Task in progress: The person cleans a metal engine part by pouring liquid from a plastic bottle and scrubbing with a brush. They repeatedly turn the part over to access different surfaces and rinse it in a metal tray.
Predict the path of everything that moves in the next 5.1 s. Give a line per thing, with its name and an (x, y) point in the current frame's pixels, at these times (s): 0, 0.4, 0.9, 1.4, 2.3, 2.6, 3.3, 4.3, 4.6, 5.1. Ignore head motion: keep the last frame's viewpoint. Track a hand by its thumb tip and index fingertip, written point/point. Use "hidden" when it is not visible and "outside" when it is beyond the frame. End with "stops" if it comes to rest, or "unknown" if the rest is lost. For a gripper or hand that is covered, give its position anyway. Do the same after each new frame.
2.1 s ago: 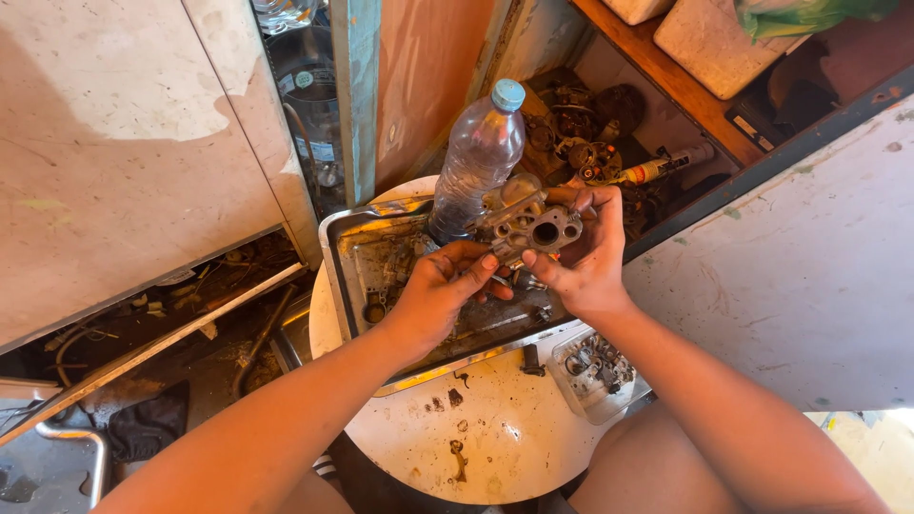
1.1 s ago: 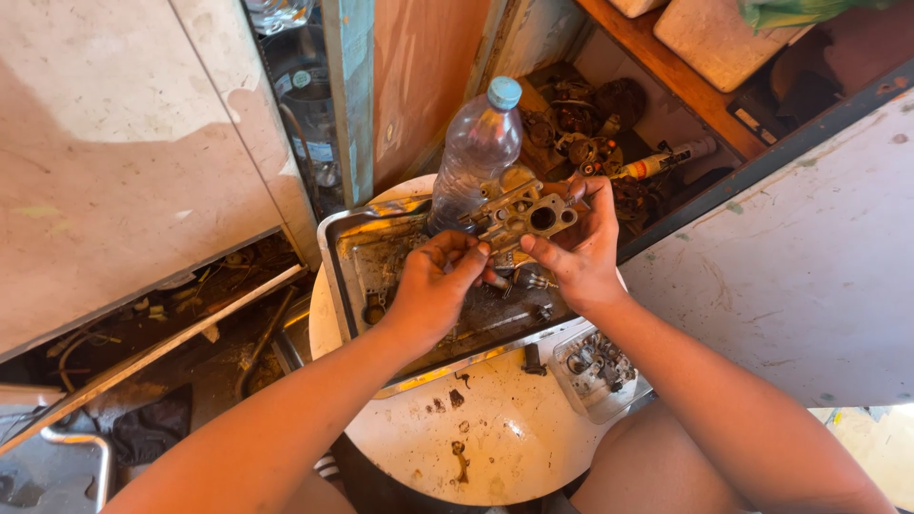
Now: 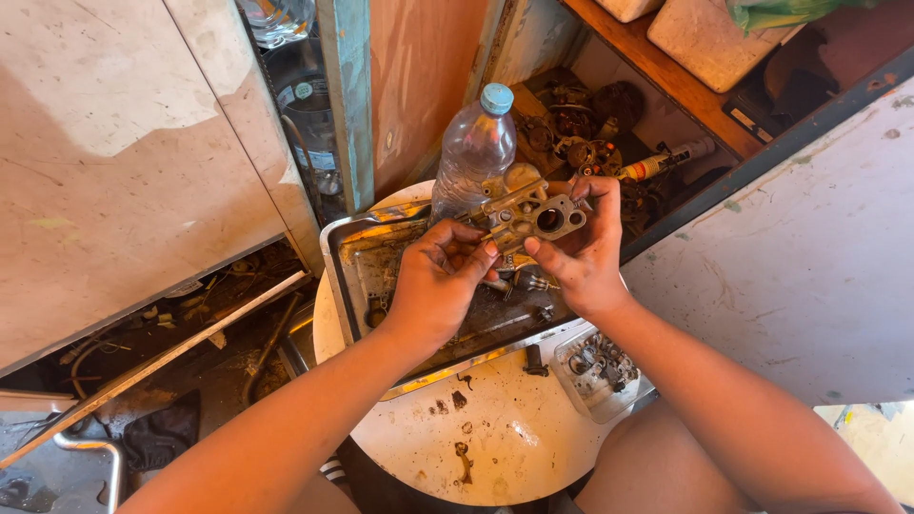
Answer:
metal carburetor body: (528, 214) (519, 219) (518, 219) (521, 226) (466, 273) (466, 279) (469, 276) (453, 294) (448, 320) (442, 340)
left hand: (492, 248)/(489, 243) (479, 247)/(475, 240) (481, 253)/(478, 251) (463, 255)/(456, 236) (468, 294)/(460, 237) (463, 289)/(456, 248) (434, 267)/(450, 248) (476, 329)/(459, 258) (475, 371)/(462, 294) (462, 387)/(455, 327)
right hand: (539, 235)/(588, 198) (525, 243)/(560, 202) (516, 249)/(556, 217) (515, 267)/(560, 225) (521, 316)/(522, 270) (489, 301)/(497, 290) (482, 290)/(491, 275) (493, 324)/(480, 318) (479, 359)/(462, 350) (466, 390)/(454, 376)

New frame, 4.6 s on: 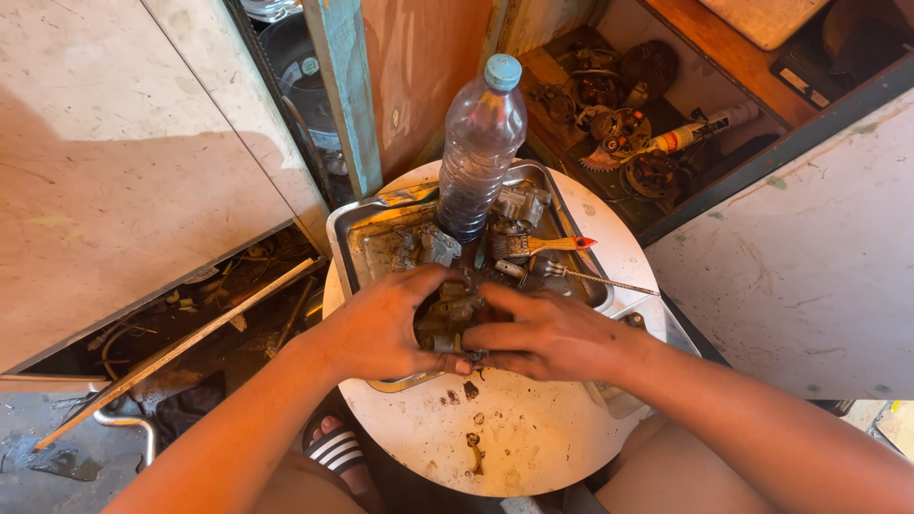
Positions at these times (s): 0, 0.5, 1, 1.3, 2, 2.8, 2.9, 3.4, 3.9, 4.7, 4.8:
metal carburetor body: (451, 317) (446, 338) (441, 331) (465, 311) (489, 333) (503, 309) (501, 288) (527, 250) (515, 255) stops
left hand: (478, 374)/(468, 289) (463, 392)/(461, 323) (464, 372)/(459, 309) (484, 350)/(473, 265) (504, 382)/(490, 291) (505, 323)/(514, 281) (500, 312)/(477, 219) (498, 293)/(489, 268) (505, 302)/(507, 289) (506, 288)/(495, 275) (509, 290)/(494, 278)
right hand: (484, 358)/(466, 350) (471, 389)/(458, 375) (493, 369)/(469, 359) (518, 357)/(510, 321) (517, 360)/(526, 284) (548, 302)/(504, 259) (538, 296)/(528, 239) (559, 213)/(525, 208) (548, 263)/(521, 210) (535, 288)/(516, 218) (542, 281)/(525, 220)

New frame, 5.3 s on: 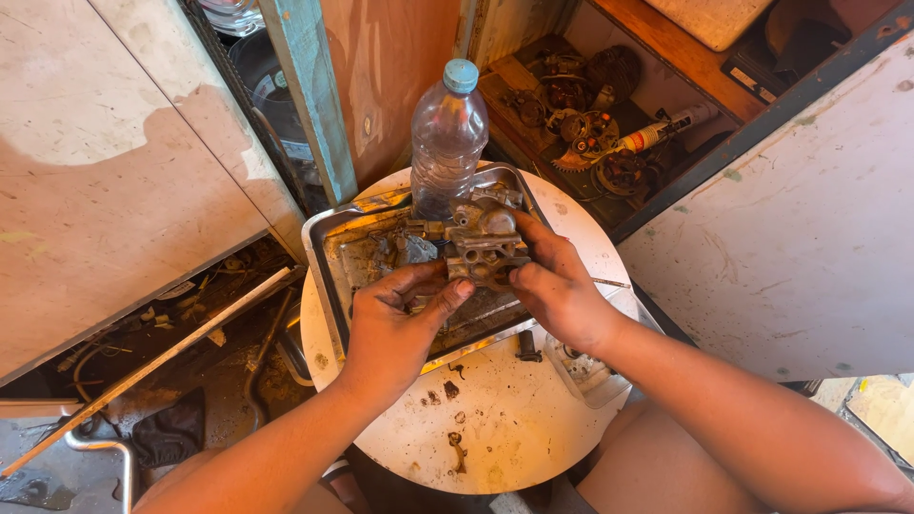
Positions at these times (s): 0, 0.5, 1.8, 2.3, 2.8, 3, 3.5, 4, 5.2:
left hand: (469, 282)/(456, 269) (468, 283)/(451, 268) (448, 273)/(446, 271) (448, 274)/(442, 269) (449, 275)/(438, 267) (470, 293)/(451, 279) (448, 276)/(441, 272) (439, 276)/(427, 273) (469, 288)/(436, 263)
right hand: (498, 282)/(474, 217) (496, 278)/(478, 219) (506, 287)/(475, 217) (486, 281)/(478, 221) (491, 276)/(476, 220) (502, 280)/(482, 233) (525, 234)/(466, 213) (494, 284)/(474, 220) (484, 265)/(473, 225)

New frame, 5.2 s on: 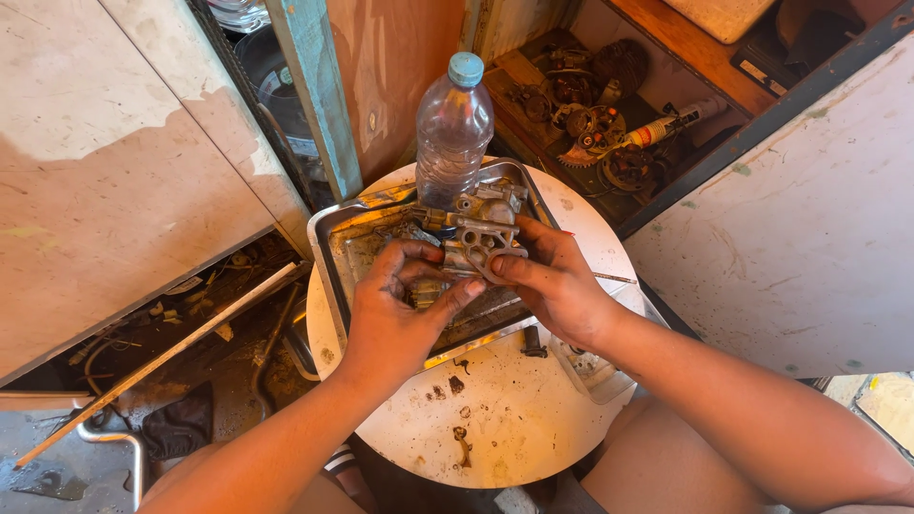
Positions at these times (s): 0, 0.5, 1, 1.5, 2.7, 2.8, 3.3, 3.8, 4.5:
metal carburetor body: (483, 238) (479, 236) (463, 223) (435, 202) (315, 206) (319, 205) (330, 203) (339, 206) (315, 202)
clear plastic bottle with blue cap: (453, 136) (453, 136) (453, 136) (453, 136) (536, 126) (550, 162) (631, 265) (626, 254) (562, 162)
paintbrush with red-tipped wooden handle: (561, 234) (561, 234) (561, 234) (520, 239) (457, 260) stops
left hand: (475, 283)/(442, 258) (414, 241)/(424, 257) (475, 252)/(450, 206) (447, 226)/(431, 209) (314, 200)/(294, 202) (313, 196)/(300, 193) (329, 190)/(312, 188) (338, 191)/(320, 185) (315, 188)/(298, 187)
right hand: (490, 261)/(479, 220) (496, 254)/(482, 231) (500, 227)/(462, 233) (552, 242)/(551, 226) (520, 173)/(533, 107) (553, 236)/(557, 164) (587, 286)/(574, 235) (578, 268)/(565, 225) (577, 212)/(575, 160)

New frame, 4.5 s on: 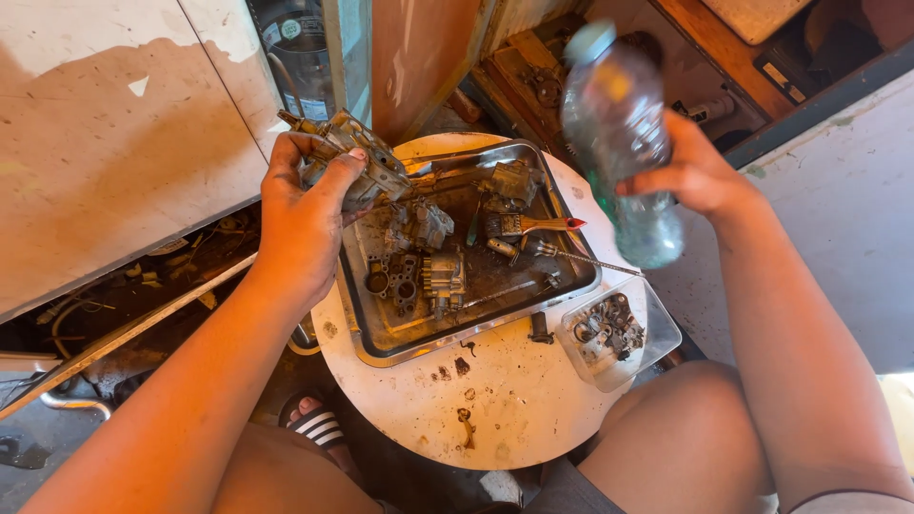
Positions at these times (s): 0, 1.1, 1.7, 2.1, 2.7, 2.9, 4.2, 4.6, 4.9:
metal carburetor body: (357, 161) (390, 176) (433, 233) (477, 268) (470, 264) (459, 248) (418, 232) (409, 228) (407, 223)
clear plastic bottle with blue cap: (623, 143) (487, 117) stops
paintbrush with red-tipped wooden handle: (531, 224) (532, 225) (557, 200) (558, 248) (556, 248) (558, 246) (541, 243) (538, 224) (532, 237)
left hand: (361, 145)/(338, 143) (428, 185)/(378, 160) (448, 267)/(424, 221) (474, 310)/(474, 270) (485, 313)/(459, 272) (502, 260)/(455, 221) (438, 213)/(387, 194) (431, 210)/(401, 198) (424, 201)/(387, 185)
right hand: (615, 199)/(616, 145) (551, 227)/(545, 211) (584, 213)/(575, 211) (578, 249)/(572, 246) (576, 249)/(570, 241) (576, 248)/(570, 243) (578, 250)/(566, 247) (572, 242)/(563, 234) (565, 248)/(557, 239)

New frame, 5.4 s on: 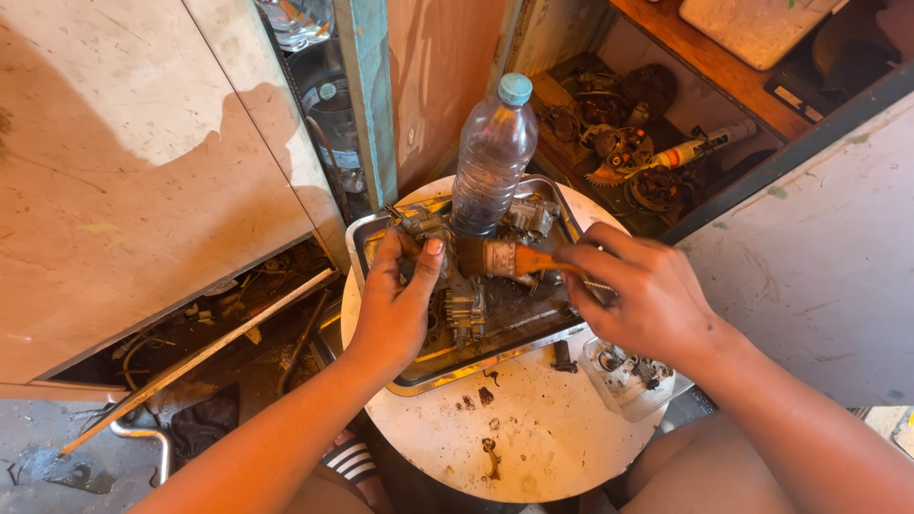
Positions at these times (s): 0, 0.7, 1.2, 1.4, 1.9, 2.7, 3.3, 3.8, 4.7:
metal carburetor body: (426, 248) (445, 245) (456, 254) (450, 255) (449, 254) (455, 286) (444, 263) (445, 267) (502, 299)
paintbrush with red-tipped wooden handle: (531, 260) (614, 222) (589, 252) (601, 258) (583, 269) (620, 275) (553, 314) (592, 272) (608, 215)
left hand: (433, 242)/(435, 253) (462, 280)/(432, 280) (456, 276)/(428, 285) (449, 273)/(425, 285) (448, 268)/(423, 279) (439, 294)/(394, 298) (446, 260)/(424, 277) (448, 245)/(433, 266) (505, 307)/(495, 277)
right hand: (571, 276)/(558, 266) (673, 207)/(652, 200) (635, 242)/(619, 235) (644, 247)/(627, 239) (620, 261)/(610, 250) (680, 264)/(672, 248) (583, 349)/(574, 319) (631, 293)/(630, 270) (642, 201)/(620, 194)

